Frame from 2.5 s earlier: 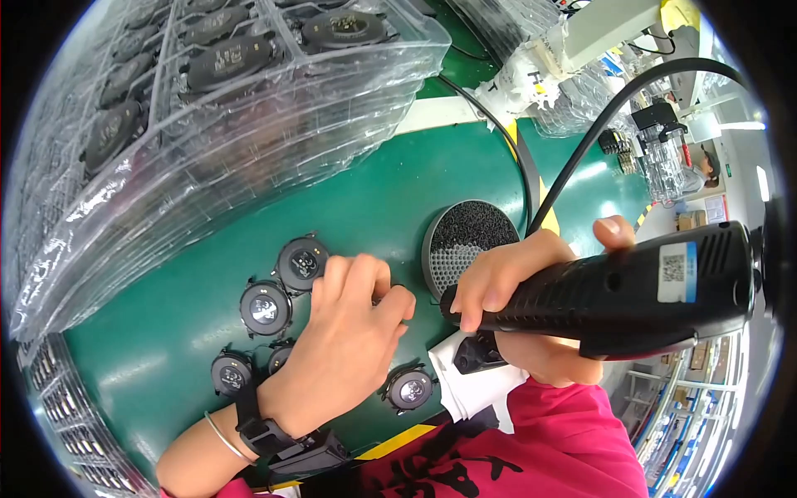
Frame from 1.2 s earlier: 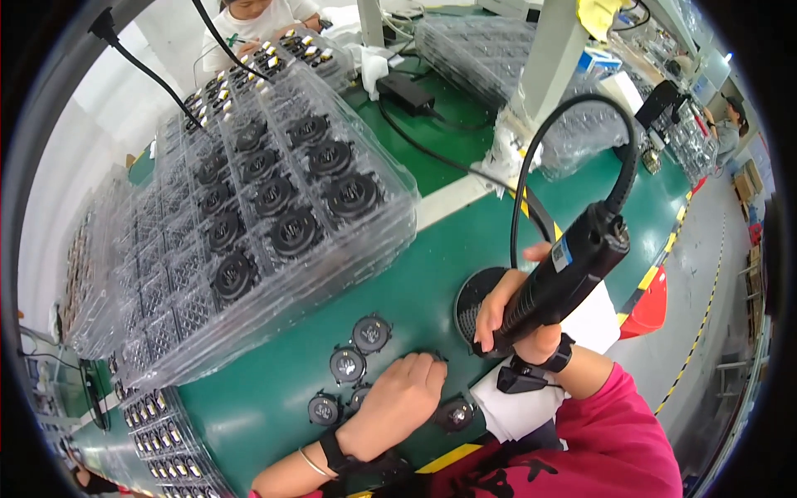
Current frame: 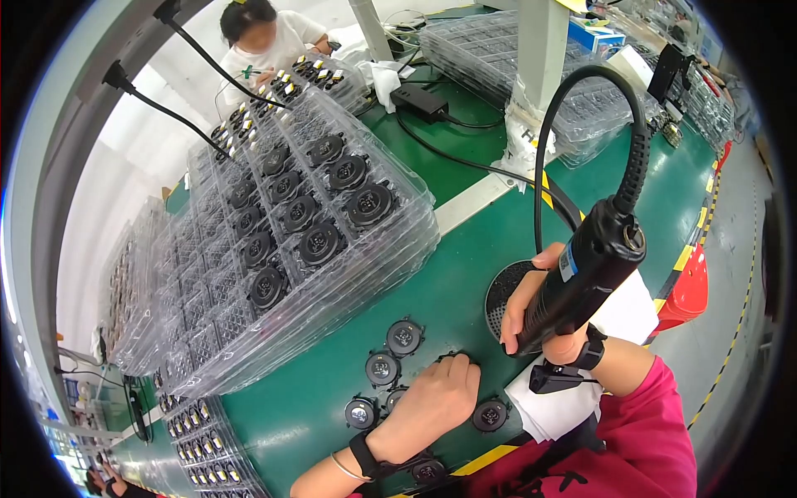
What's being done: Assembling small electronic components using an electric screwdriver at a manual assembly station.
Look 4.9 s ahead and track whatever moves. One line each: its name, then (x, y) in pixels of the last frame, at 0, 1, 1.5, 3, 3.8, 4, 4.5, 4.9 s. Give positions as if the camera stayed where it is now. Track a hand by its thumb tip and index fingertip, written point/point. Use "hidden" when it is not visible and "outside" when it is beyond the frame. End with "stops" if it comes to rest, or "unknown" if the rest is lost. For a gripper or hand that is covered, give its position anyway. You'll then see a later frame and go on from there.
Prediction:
black corded electric screwdriver: (575, 281) (544, 352) (513, 359) (510, 323) (478, 340) (474, 348) (463, 354) (494, 326)
round black smartwatch case: (457, 365) (446, 378) (446, 378) (460, 349) (453, 355) (454, 356) (452, 359) (460, 352)
left hand: (456, 389)/(459, 382) outside outside (452, 377)/(461, 352) stops
right hand: (563, 353)/(521, 249) (503, 414)/(489, 332) (504, 422)/(474, 326) (522, 363)/(517, 274) (486, 382)/(478, 304) (479, 390)/(472, 319) (468, 393)/(457, 331) (514, 357)/(486, 291)

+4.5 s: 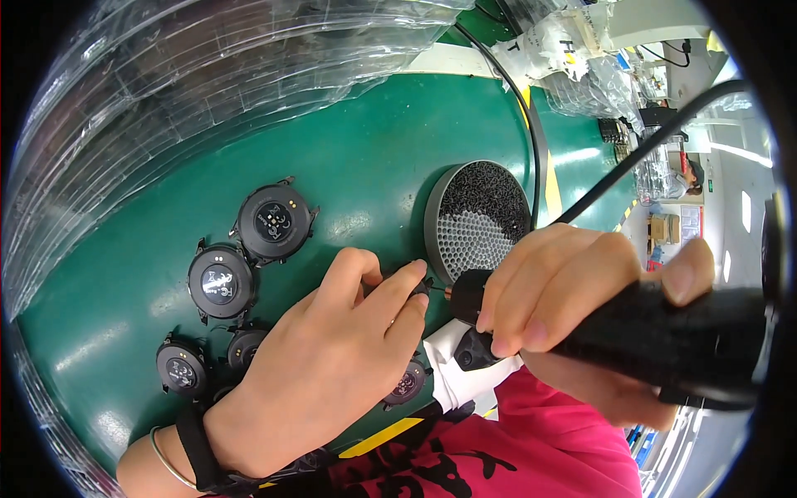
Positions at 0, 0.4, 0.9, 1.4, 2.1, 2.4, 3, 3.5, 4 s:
black corded electric screwdriver: (629, 334) (640, 264) (648, 226) (643, 223) (639, 272) (629, 321) (660, 251) (646, 236) (646, 247)
round black smartwatch case: (396, 296) (410, 281) (423, 277) (431, 274) (425, 287) (417, 290) (424, 287) (429, 279) (418, 275)
left hand: (387, 345)/(411, 300) (387, 341)/(421, 291) (403, 328)/(438, 276) (405, 311)/(457, 278) (397, 324)/(447, 294) (398, 327)/(435, 304) (407, 327)/(452, 291) (404, 316)/(456, 275) (395, 316)/(440, 272)
right hand: (638, 443)/(688, 266) (703, 348)/(690, 188) (708, 331)/(690, 153) (704, 334)/(685, 155) (672, 385)/(691, 209) (609, 400)/(668, 282) (711, 332)/(698, 191) (693, 327)/(681, 176) (705, 337)/(697, 186)

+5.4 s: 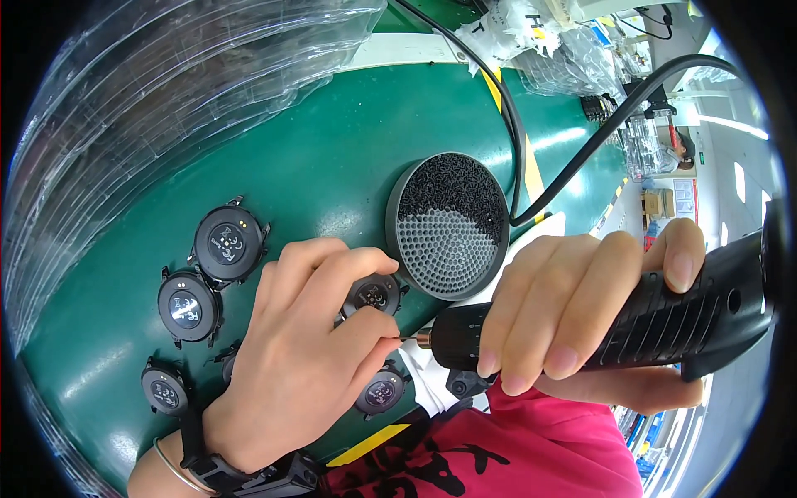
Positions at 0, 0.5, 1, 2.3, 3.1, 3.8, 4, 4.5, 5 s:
black corded electric screwdriver: (629, 320) (619, 329) (588, 390) (652, 247) (623, 307) (621, 301) (619, 305) (605, 378) (636, 257)
round black smartwatch case: (371, 296) (371, 294) (371, 295) (310, 234) stops
round black smartwatch case: (380, 391) (380, 391) (380, 391) (368, 310) (388, 310) (388, 310) (388, 310) (389, 309) (382, 304)
left hand: (373, 351)/(380, 331) (367, 340)/(381, 306) (362, 338)/(378, 312) (370, 347)/(406, 304) (382, 350)/(404, 319) unknown
right hand: (696, 404)/(686, 243) (661, 463)/(705, 235) (578, 497)/(653, 348) (714, 353)/(683, 163) (670, 408)/(682, 247) (671, 405)/(683, 227) (678, 401)/(677, 221) (686, 391)/(682, 235) (704, 372)/(670, 181)

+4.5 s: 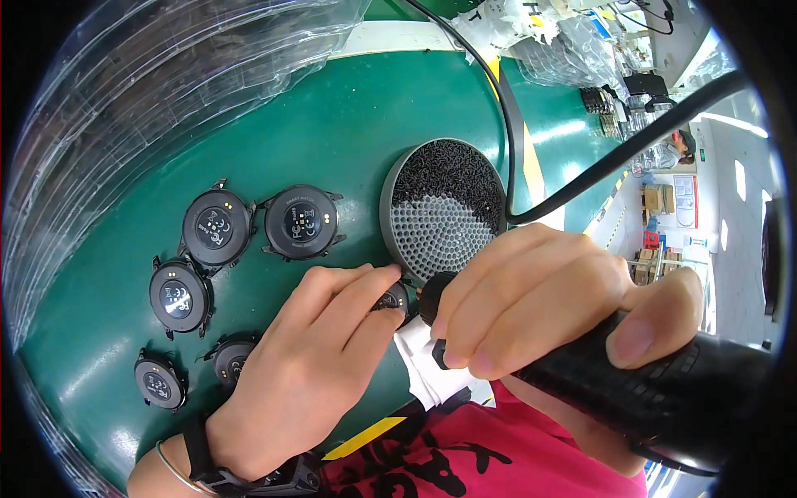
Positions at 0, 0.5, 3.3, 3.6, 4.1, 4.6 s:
black corded electric screwdriver: (610, 371) (642, 239) (602, 313) (592, 365) (608, 362) (737, 212)
round black smartwatch case: (384, 300) (386, 289) hidden (378, 297) (372, 305) (445, 321)
left hand: (366, 352)/(383, 310) (373, 339)/(401, 294) unknown
right hand: (695, 386)/(690, 213) (714, 365)/(675, 157) (629, 437)/(644, 271) (607, 384)/(605, 281) (473, 373)/(477, 320) (750, 285)/(721, 165)

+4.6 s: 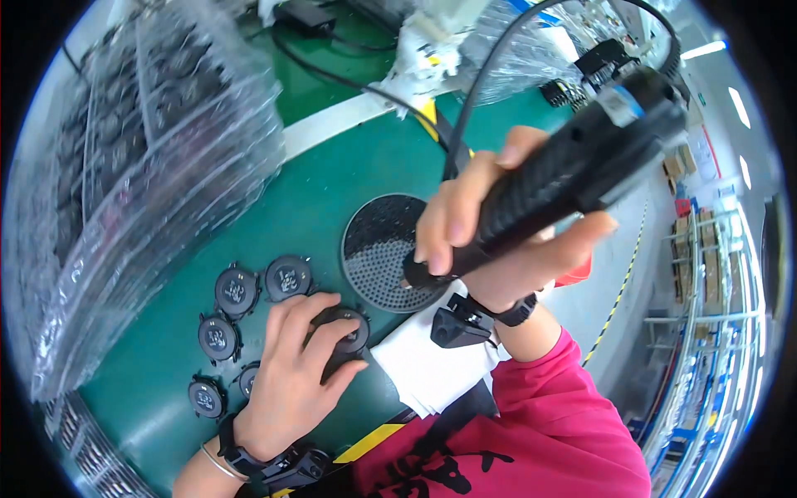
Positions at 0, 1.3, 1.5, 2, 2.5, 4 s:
black corded electric screwdriver: (554, 181) (566, 177) (513, 198) (420, 278) (393, 298) (383, 273)
round black smartwatch case: (345, 331) (353, 327) (344, 317) (334, 317) (331, 320) (329, 323)
left hand: (352, 366)/(353, 330) (351, 360)/(361, 312) (339, 355)/(336, 304) (320, 346)/(320, 304) stops
right hand: (634, 249)/(506, 148) (573, 298)/(467, 162) (543, 312)/(450, 168) (492, 365)/(418, 231) (430, 391)/(385, 258) (441, 367)/(373, 224)

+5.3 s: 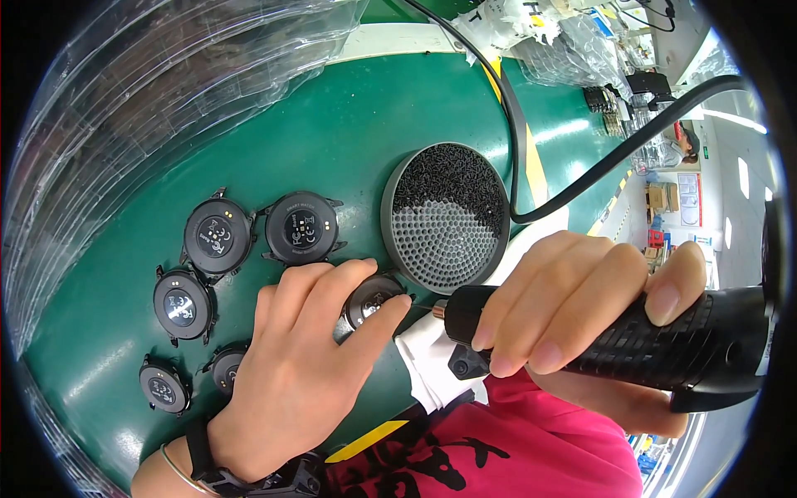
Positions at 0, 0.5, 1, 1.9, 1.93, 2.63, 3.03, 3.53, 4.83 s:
black corded electric screwdriver: (623, 339) (617, 333) (619, 337) (640, 279) (642, 277) (671, 270) (679, 267) (745, 255) hidden
round black smartwatch case: (375, 305) hidden hidden (370, 314) (371, 313) (309, 229) stops
round black smartwatch case: (218, 235) (218, 235) (218, 235) (218, 235) (218, 235) (216, 236) (215, 236) (180, 234) (375, 349)
right hand: (689, 448)/(697, 262) (669, 455)/(676, 267) (623, 481)/(650, 325) (724, 340)/(700, 212) (724, 341)/(704, 212) (733, 341)/(719, 196) (742, 346)/(724, 191) unknown

